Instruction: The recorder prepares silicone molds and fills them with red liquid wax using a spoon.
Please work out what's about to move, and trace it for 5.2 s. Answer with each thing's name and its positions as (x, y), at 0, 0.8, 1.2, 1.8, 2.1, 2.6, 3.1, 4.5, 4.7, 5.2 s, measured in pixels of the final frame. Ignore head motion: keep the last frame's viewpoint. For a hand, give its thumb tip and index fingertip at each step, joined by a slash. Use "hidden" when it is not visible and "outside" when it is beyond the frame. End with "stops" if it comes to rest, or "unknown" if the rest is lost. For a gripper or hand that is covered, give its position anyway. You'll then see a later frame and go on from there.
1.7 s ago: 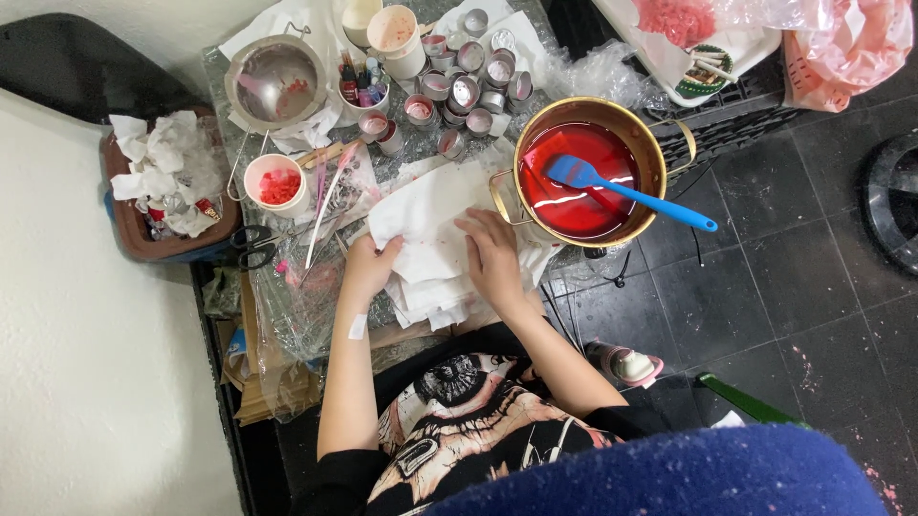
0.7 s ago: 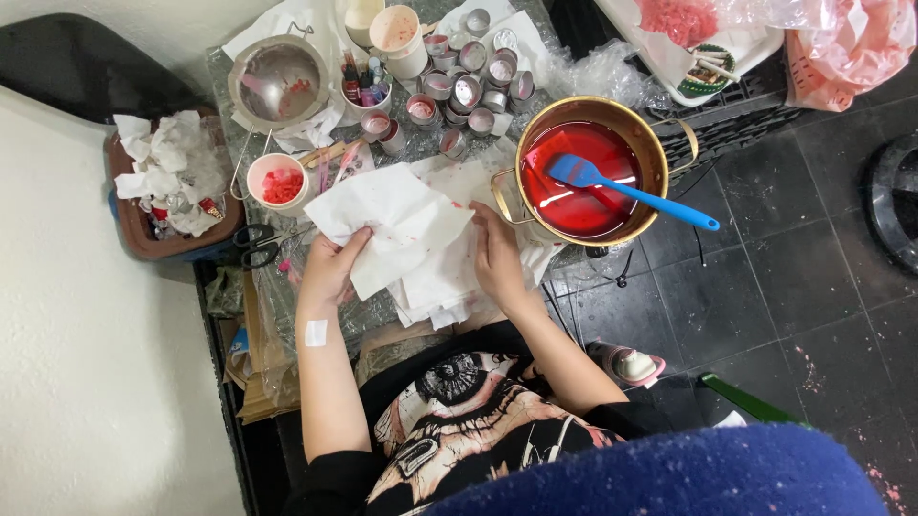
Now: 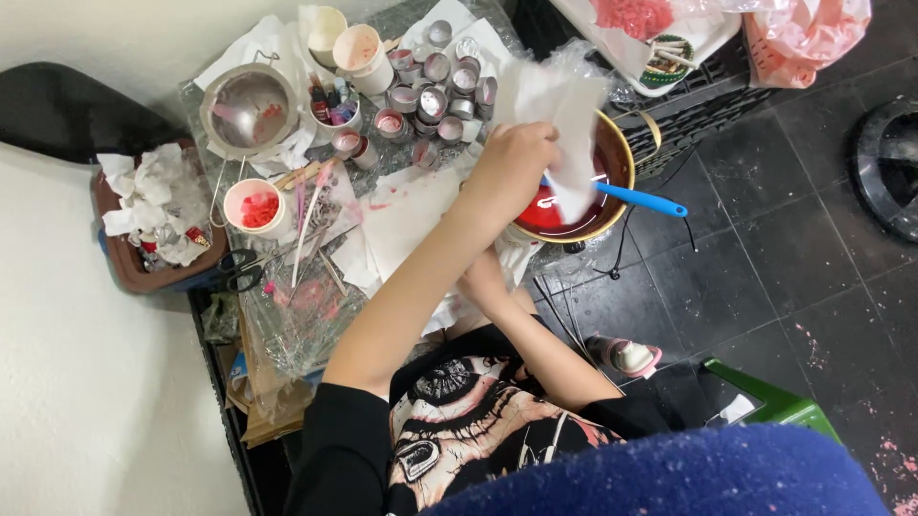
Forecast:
white paper towel sheet: (556, 122) (561, 101) (447, 113) (563, 149) (445, 104) (412, 215) (411, 216) (397, 213) stops
left hand: (539, 171)/(558, 168) (540, 117)/(541, 95) (410, 119)/(399, 79) (539, 193)/(556, 192) (401, 148)/(406, 112) (429, 270)/(437, 243) (426, 272)/(423, 245) (520, 153)/(508, 149) (505, 162)/(517, 157) (424, 253)/(404, 218)
right hand: (449, 254)/(448, 229) (444, 257)/(444, 236) (442, 251)/(438, 240) (444, 260)/(443, 246) (446, 251)/(441, 238) (464, 245)/(463, 229) (441, 266)/(436, 247) (440, 271)/(437, 253) (443, 273)/(440, 252) (440, 264)/(436, 245)

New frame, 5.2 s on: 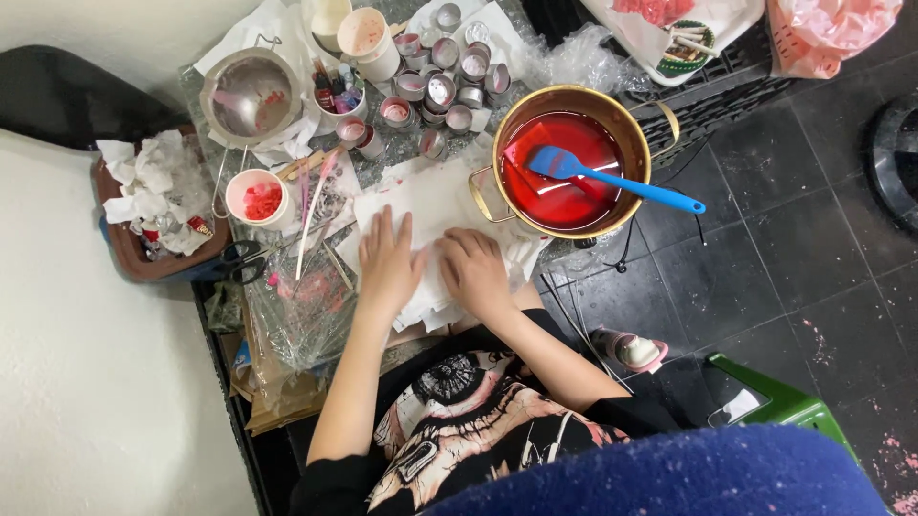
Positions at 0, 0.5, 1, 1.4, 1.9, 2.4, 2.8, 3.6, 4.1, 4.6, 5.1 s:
gold two-handled pot: (571, 161) (571, 161) (571, 161) (571, 164) (537, 171) (459, 178) (411, 204) (400, 217) (413, 210) stops
blue silicone spatula: (614, 181) (614, 181) (614, 181) (614, 181) (614, 181) (614, 181) (614, 181) (421, 229) (416, 218) (401, 224) (422, 228)
pink silicone alphabet mold: (532, 159) (532, 159) (532, 159) (532, 159) (532, 159) (532, 159) (532, 159) (532, 159) (365, 203) (375, 207) (407, 221)
left hand: (426, 250)/(406, 215) (442, 257)/(416, 211) (482, 199)/(460, 175) (490, 195)/(490, 174) (451, 206)/(455, 185) (384, 238)/(387, 214) (348, 270)/(352, 246) (327, 260)/(333, 238) (346, 255)/(344, 235) (351, 262)/(332, 241) (347, 261)/(326, 239)
right hand: (443, 263)/(439, 244) (446, 262)/(449, 239) (443, 287)/(438, 269) (441, 288)/(437, 276) (451, 288)/(448, 261) (458, 293)/(447, 277) (458, 291)/(450, 282) (492, 248)/(496, 232) (486, 211)/(490, 203) (477, 225)/(477, 221) (502, 228)/(499, 222)

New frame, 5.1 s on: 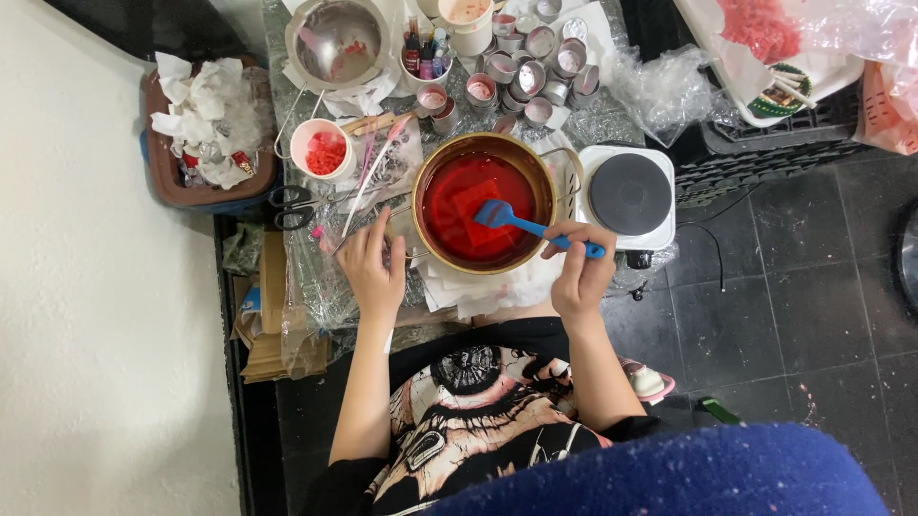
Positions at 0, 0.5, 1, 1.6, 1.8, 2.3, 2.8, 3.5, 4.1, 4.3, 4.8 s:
blue silicone spatula: (536, 229) (575, 232) (562, 240) (525, 242) (521, 239) (515, 235) (510, 228) (510, 229) (513, 234) stops
pink silicone alphabet mold: (480, 212) (480, 212) (467, 211) (455, 206) (457, 199) (455, 192) (456, 187) (451, 193) stops
right hand: (579, 242)/(576, 235) (632, 251)/(628, 242) (615, 256)/(612, 246) (573, 260)/(573, 254) (564, 260)/(566, 256) (553, 262)/(547, 253) (547, 257)/(541, 249) (554, 259)/(545, 250) (559, 263)/(550, 255) (561, 268)/(553, 260) (566, 270)/(554, 260)

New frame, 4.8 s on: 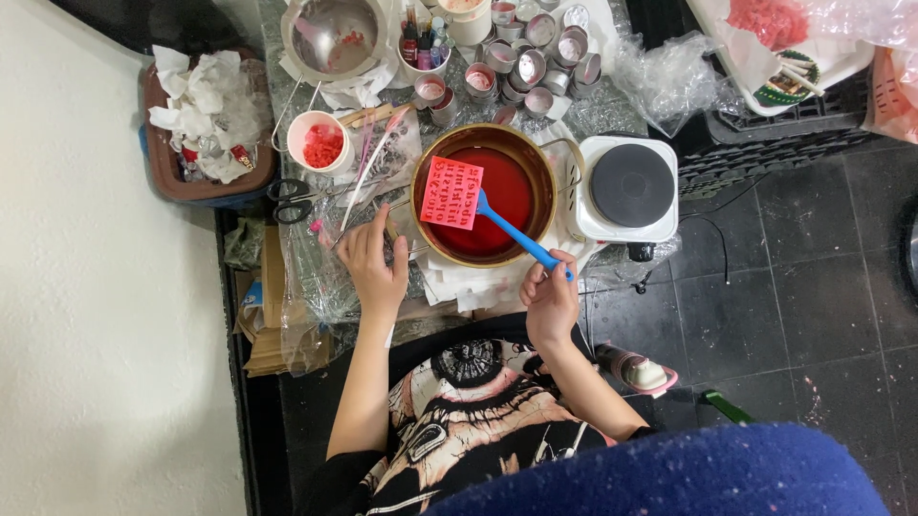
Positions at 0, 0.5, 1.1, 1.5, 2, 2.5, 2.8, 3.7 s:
white-handled spoon with pink tip: (367, 166) (367, 166) (372, 154) (374, 151) (377, 150) (359, 166) stops
small translucent pink spoon: (364, 148) (364, 148) (364, 148) hidden hidden hidden hidden (417, 163)
left hand: (403, 235)/(384, 207) (403, 236)/(386, 207) (359, 183)/(353, 159) (360, 165)/(360, 157) (362, 152)/(361, 145) (368, 144)/(369, 143) (366, 142)/(364, 135) (416, 175)/(409, 159)

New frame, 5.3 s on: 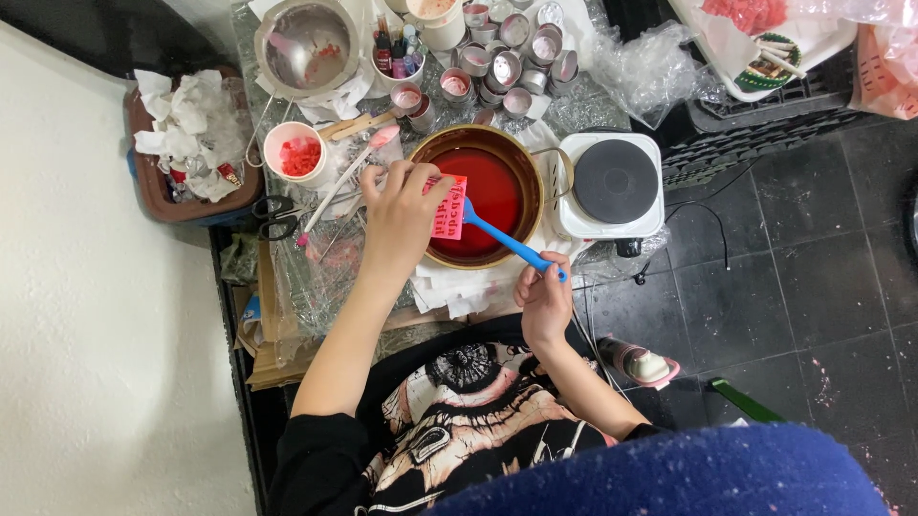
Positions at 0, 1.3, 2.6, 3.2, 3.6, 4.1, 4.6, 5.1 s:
small translucent pink spoon: (427, 186) (463, 193) (437, 186) hidden hidden hidden hidden hidden
left hand: (433, 197)/(447, 182) (457, 212)/(475, 192) (439, 198)/(451, 182) (445, 198)/(453, 183) (451, 186)/(456, 172) stops

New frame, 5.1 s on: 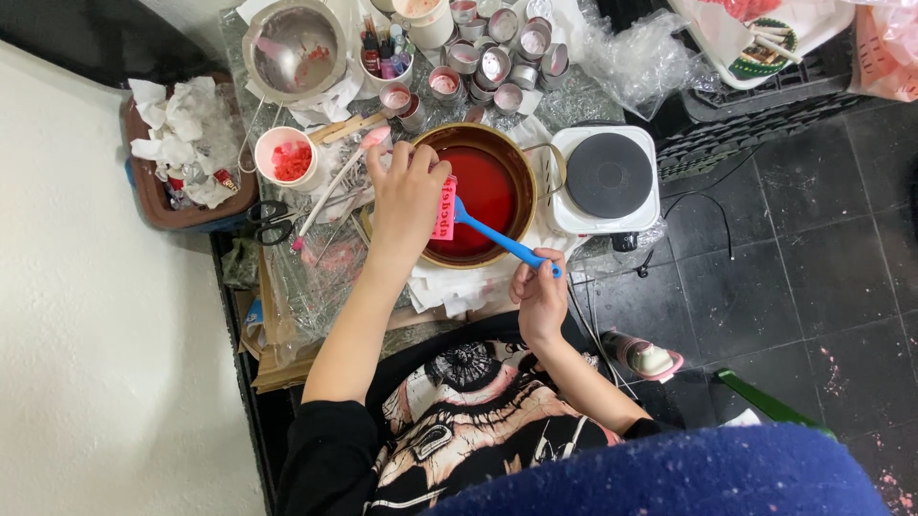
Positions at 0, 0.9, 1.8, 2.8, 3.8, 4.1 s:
small translucent pink spoon: hidden (463, 216) (460, 221) (467, 225) (473, 237) (472, 252)
left hand: (437, 180)/(444, 170) (455, 228)/(465, 211) (444, 240)/(459, 216) (452, 255)/(463, 227) (459, 268)/(472, 239) (457, 277)/(467, 248)

